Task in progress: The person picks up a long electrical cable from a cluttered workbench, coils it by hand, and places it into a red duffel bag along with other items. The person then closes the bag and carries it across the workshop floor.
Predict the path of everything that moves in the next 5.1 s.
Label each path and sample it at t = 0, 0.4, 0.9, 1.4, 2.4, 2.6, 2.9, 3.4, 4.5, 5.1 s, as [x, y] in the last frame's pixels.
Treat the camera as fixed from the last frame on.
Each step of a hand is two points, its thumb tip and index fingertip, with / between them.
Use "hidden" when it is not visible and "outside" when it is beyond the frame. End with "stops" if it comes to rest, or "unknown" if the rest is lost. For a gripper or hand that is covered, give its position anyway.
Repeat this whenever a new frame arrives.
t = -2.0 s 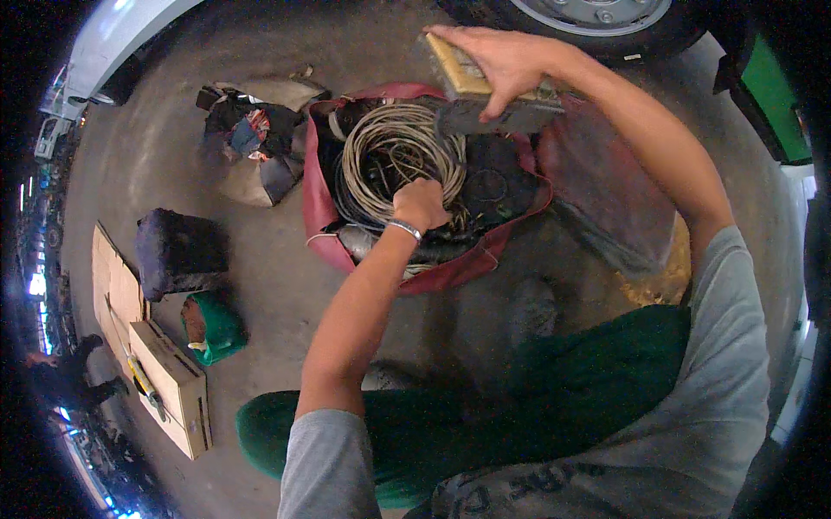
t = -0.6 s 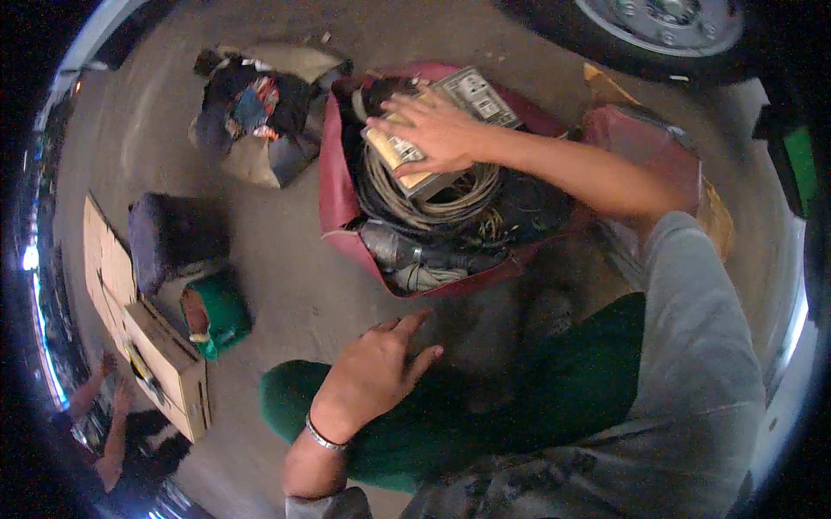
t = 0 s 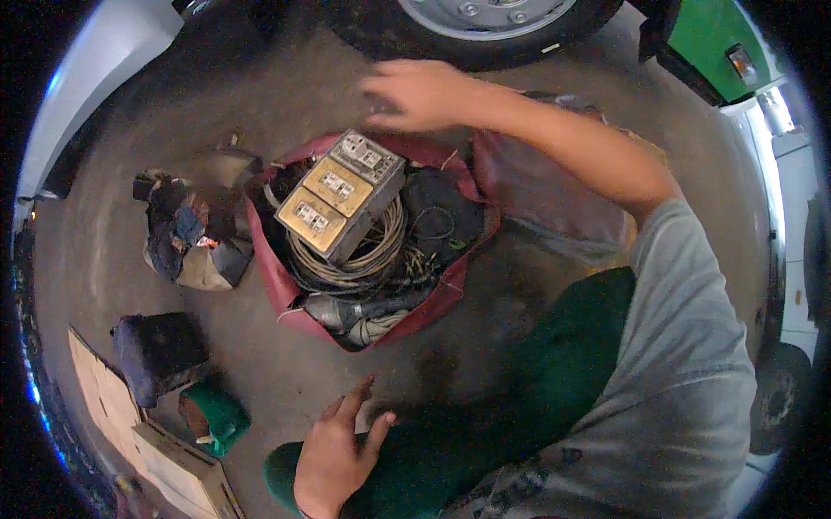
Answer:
maroon and grey vinyl cover: [558, 188] [552, 173] [508, 115] [422, 177] [558, 117] [492, 147] [350, 287] [430, 226] [368, 230] [379, 232]
left hand: [395, 416]/[372, 379] [397, 416]/[372, 381] [383, 404]/[359, 374] [420, 292]/[411, 275] [481, 234]/[461, 235] [408, 172]/[429, 194] [236, 222]/[295, 208] [295, 201]/[316, 188] [258, 274]/[257, 280] [275, 229]/[260, 211]
right hand: [384, 124]/[371, 87] [565, 237]/[564, 203] [506, 27]/outside [439, 43]/[448, 30] [600, 2]/outside [537, 24]/outside [455, 279]/[430, 251] [457, 109]/[451, 83] [511, 211]/[499, 211] [501, 235]/[507, 213]

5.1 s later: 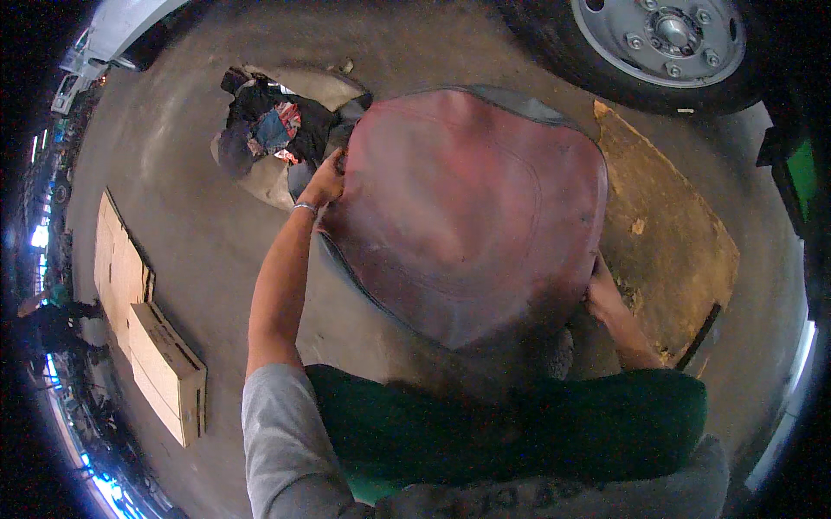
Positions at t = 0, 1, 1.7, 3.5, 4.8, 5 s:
red duffel bag: hidden [403, 314] [377, 300] hidden hidden hidden
left hand: [354, 170]/[344, 147] [361, 180]/[356, 158] [326, 150]/[331, 163] unknown
right hand: [576, 262]/[586, 242] [583, 262]/[585, 260] [587, 234]/[575, 229] unknown

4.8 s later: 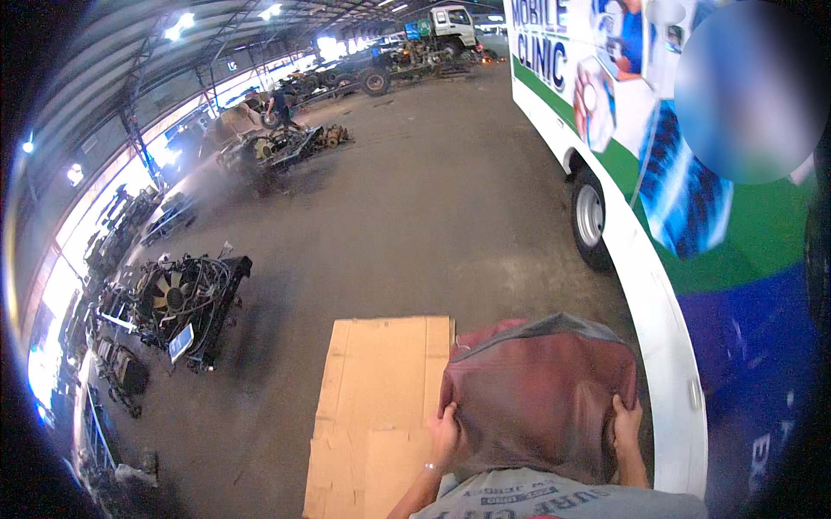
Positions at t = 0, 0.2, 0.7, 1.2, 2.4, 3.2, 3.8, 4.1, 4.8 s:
red duffel bag: [491, 332] [481, 263] [460, 162] [423, 126] [383, 91] [362, 85] [343, 88] [341, 86] [321, 89]
maroon and grey vinyl cover: [539, 400] [531, 315] [486, 190] [445, 137] [395, 97] [371, 87] [355, 87] [350, 87] [331, 88]
left hand: [453, 402]/[458, 407] [454, 316]/[457, 323] [436, 191]/[438, 200] [413, 143]/[416, 146] [376, 99]/[378, 101] [357, 93]/[358, 96] [343, 92]/[344, 94] [338, 91]/[339, 94] [321, 92]/[322, 94]
right hand: [616, 395]/[622, 387] [597, 318]/[605, 315] [536, 193]/[543, 195] [478, 133]/[487, 136] [416, 95]/[419, 96] [384, 81]/[387, 82] [367, 82]/[369, 82] [361, 82]/[364, 82] [340, 83]/[342, 84]

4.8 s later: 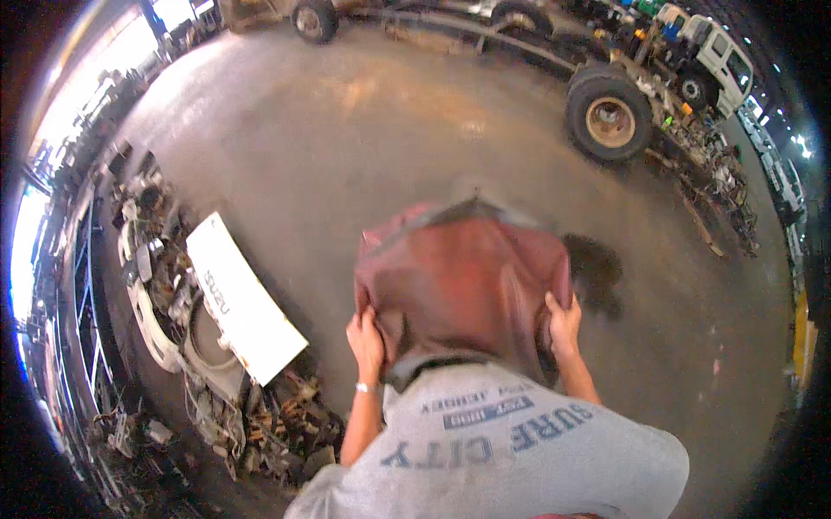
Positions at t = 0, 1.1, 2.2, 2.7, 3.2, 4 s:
red duffel bag: [396, 226] [262, 52] [212, 42] [204, 37] [201, 31] [196, 27]
maroon and grey vinyl cover: [464, 292] [295, 54] [232, 37] [218, 33] [211, 29] [204, 26]
left hand: [369, 310]/[374, 319] [255, 77]/[260, 82] [212, 51]/[213, 54] [202, 45]/[203, 47] [197, 40]/[199, 42] [192, 34]/[193, 35]
right hand: [547, 297]/[555, 288] [332, 39]/[338, 39] [254, 22]/[257, 23] [234, 20]/[237, 20] [223, 19]/[225, 19] [215, 19]/[216, 19]

